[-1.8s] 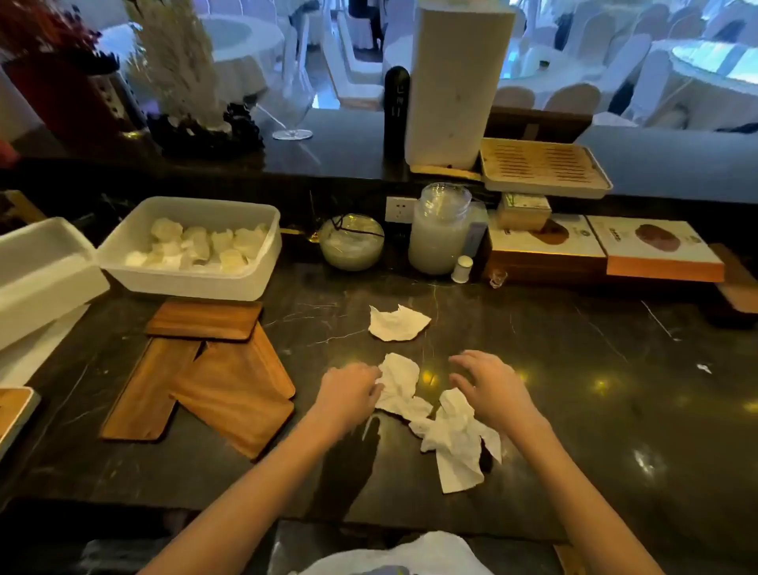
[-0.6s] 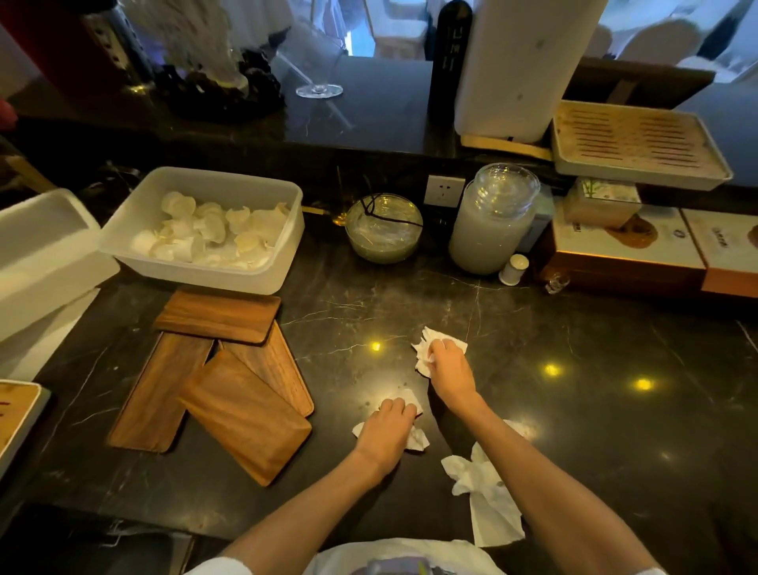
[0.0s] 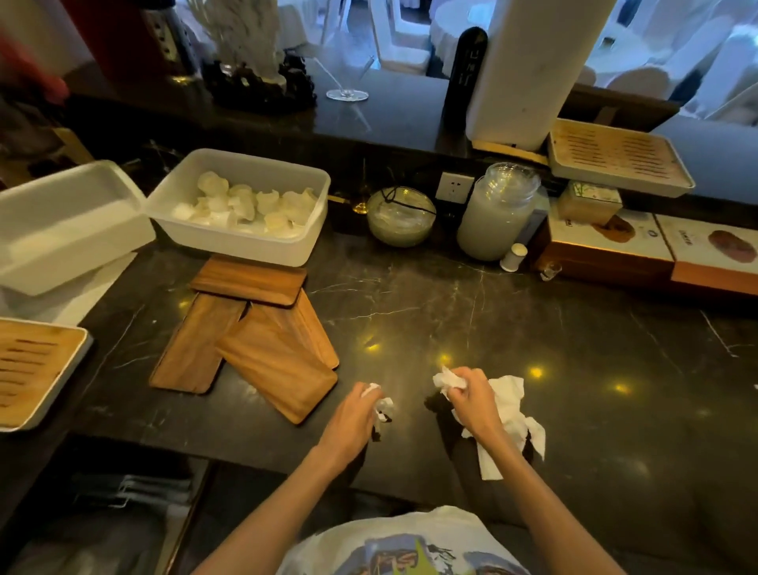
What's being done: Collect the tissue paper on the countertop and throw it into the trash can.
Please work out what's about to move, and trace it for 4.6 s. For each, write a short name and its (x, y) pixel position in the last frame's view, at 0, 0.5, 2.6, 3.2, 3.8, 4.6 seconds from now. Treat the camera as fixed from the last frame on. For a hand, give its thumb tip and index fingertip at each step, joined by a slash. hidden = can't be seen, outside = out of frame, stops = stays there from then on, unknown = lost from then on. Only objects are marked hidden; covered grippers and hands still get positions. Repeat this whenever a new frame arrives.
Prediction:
small white tissue: (448, 381) (456, 512) outside (454, 549) stops
crumpled white tissue: (380, 405) (348, 468) (440, 535) (437, 524) stops
left hand: (368, 410)/(384, 392) (331, 470)/(342, 463) (467, 549)/(459, 536) (452, 549)/(462, 533) outside outside
right hand: (450, 387)/(445, 380) (456, 510)/(444, 501) outside (453, 569)/(479, 557) outside outside

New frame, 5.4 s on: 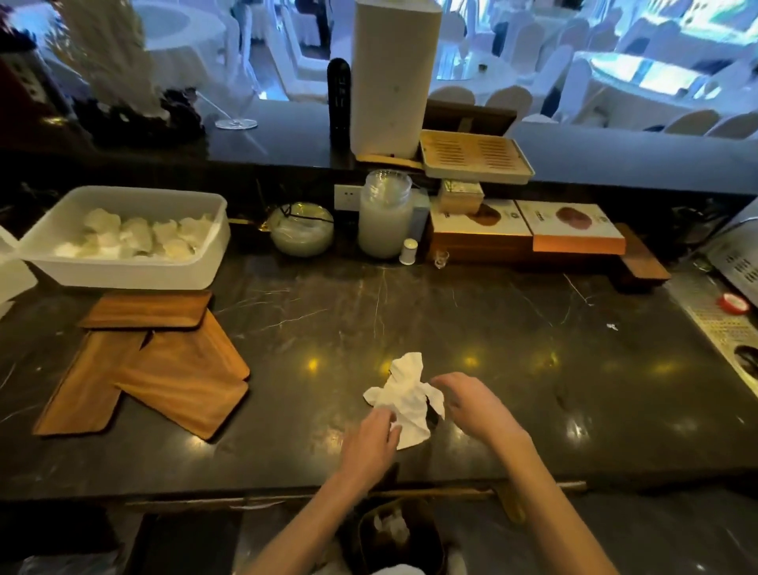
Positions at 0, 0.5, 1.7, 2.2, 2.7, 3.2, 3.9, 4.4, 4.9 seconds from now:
large crumpled white tissue: (402, 398) (393, 399) (435, 438) (400, 549) outside outside (387, 567) (392, 549) (392, 549)
folded white tissue: (434, 400) (432, 401) (506, 422) (532, 573) outside outside (412, 552) (406, 548) (406, 548)
left hand: (400, 423)/(399, 418) (433, 414)/(405, 397) (453, 454)/(433, 430) (405, 542)/(415, 545) outside outside (391, 573)/(389, 560) (397, 563)/(390, 534) outside/(379, 571)
right hand: (448, 403)/(431, 377) (422, 385)/(408, 381) (496, 414)/(503, 417) (526, 547)/(507, 539) outside outside (407, 553)/(407, 545) (410, 552)/(402, 534) outside/(404, 553)

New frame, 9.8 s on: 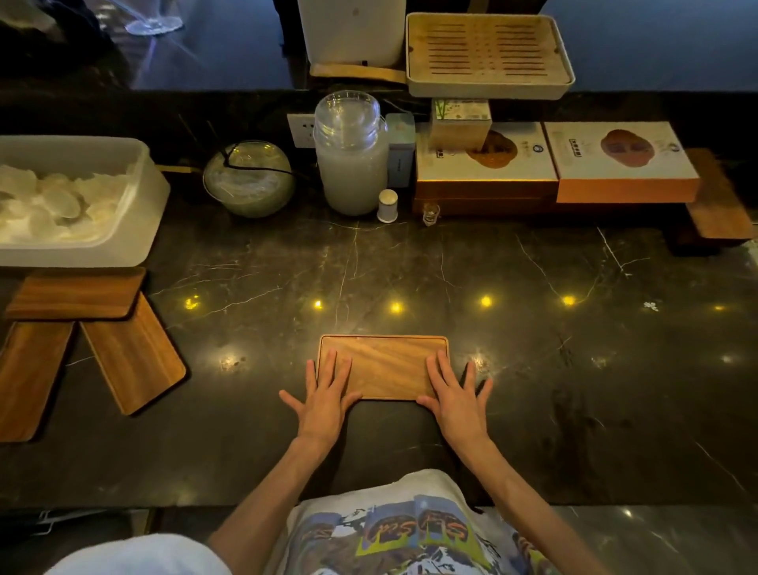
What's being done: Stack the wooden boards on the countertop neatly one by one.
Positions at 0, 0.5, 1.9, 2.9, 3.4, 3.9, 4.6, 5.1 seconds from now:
wooden board with diagonal grain: (384, 366) (385, 363) (436, 373) (436, 373) (436, 373) hidden hidden hidden
reddish wooden board: (75, 294) (75, 294) (72, 292) (350, 362) (390, 374) (386, 363) stops
left hand: (357, 391)/(347, 354) (352, 386)/(342, 351) (6, 296)/(9, 293) (280, 352)/(287, 342) (322, 361)/(324, 351) (325, 350)/(330, 346) (322, 359)/(323, 354) (323, 360)/(321, 354)
right hand: (419, 395)/(434, 354) (419, 386)/(426, 355) (117, 289)/(119, 289) (414, 365)/(419, 343) (455, 379)/(455, 363) (448, 367)/(449, 353) (446, 368)/(445, 356) (436, 372)/(438, 358)

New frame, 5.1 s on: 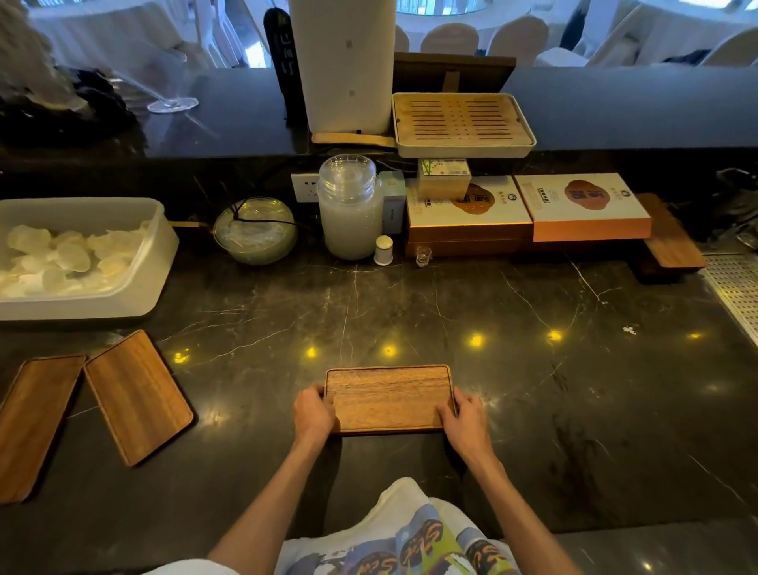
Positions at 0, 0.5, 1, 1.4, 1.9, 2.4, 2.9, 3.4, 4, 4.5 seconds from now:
light brown wooden board: (139, 397) (139, 397) (144, 394) (153, 400) (257, 400) (387, 393) stops
left hand: (330, 397)/(328, 391) (242, 388)/(244, 386) (81, 363)/(89, 363) (108, 357)/(103, 351) (181, 392)/(173, 391) (317, 395)/(318, 393) (337, 399)/(327, 394) (330, 400)/(329, 395) (364, 414)/(353, 378) (355, 414)/(341, 378)
right hand: (440, 402)/(441, 388) (330, 384)/(332, 375) (182, 417)/(207, 390) (177, 428)/(187, 428) (311, 397)/(317, 384) (451, 389)/(448, 368) (451, 389)/(451, 370) (452, 394)/(450, 376) (437, 411)/(442, 378) (423, 410)/(426, 379)

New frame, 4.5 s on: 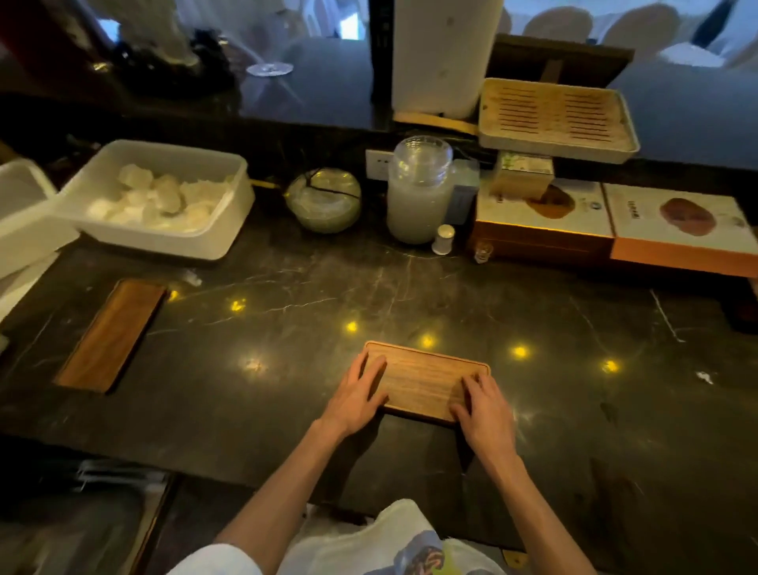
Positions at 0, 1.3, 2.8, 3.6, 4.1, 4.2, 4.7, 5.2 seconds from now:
dark brown wooden board: (112, 334) (139, 337) (422, 382) stops
left hand: (387, 391)/(381, 354) (93, 377)/(85, 384) (364, 372)/(359, 362) (372, 372)/(374, 367) (367, 373)/(374, 365) (366, 372)/(374, 366) (370, 357)/(373, 347) (383, 356)/(381, 337)
right hand: (455, 405)/(464, 376) (173, 294)/(181, 286) (484, 404)/(487, 388) (479, 419)/(484, 391) (486, 425)/(487, 395) (487, 426)/(488, 395) (485, 402)/(484, 384) (473, 383)/(482, 357)

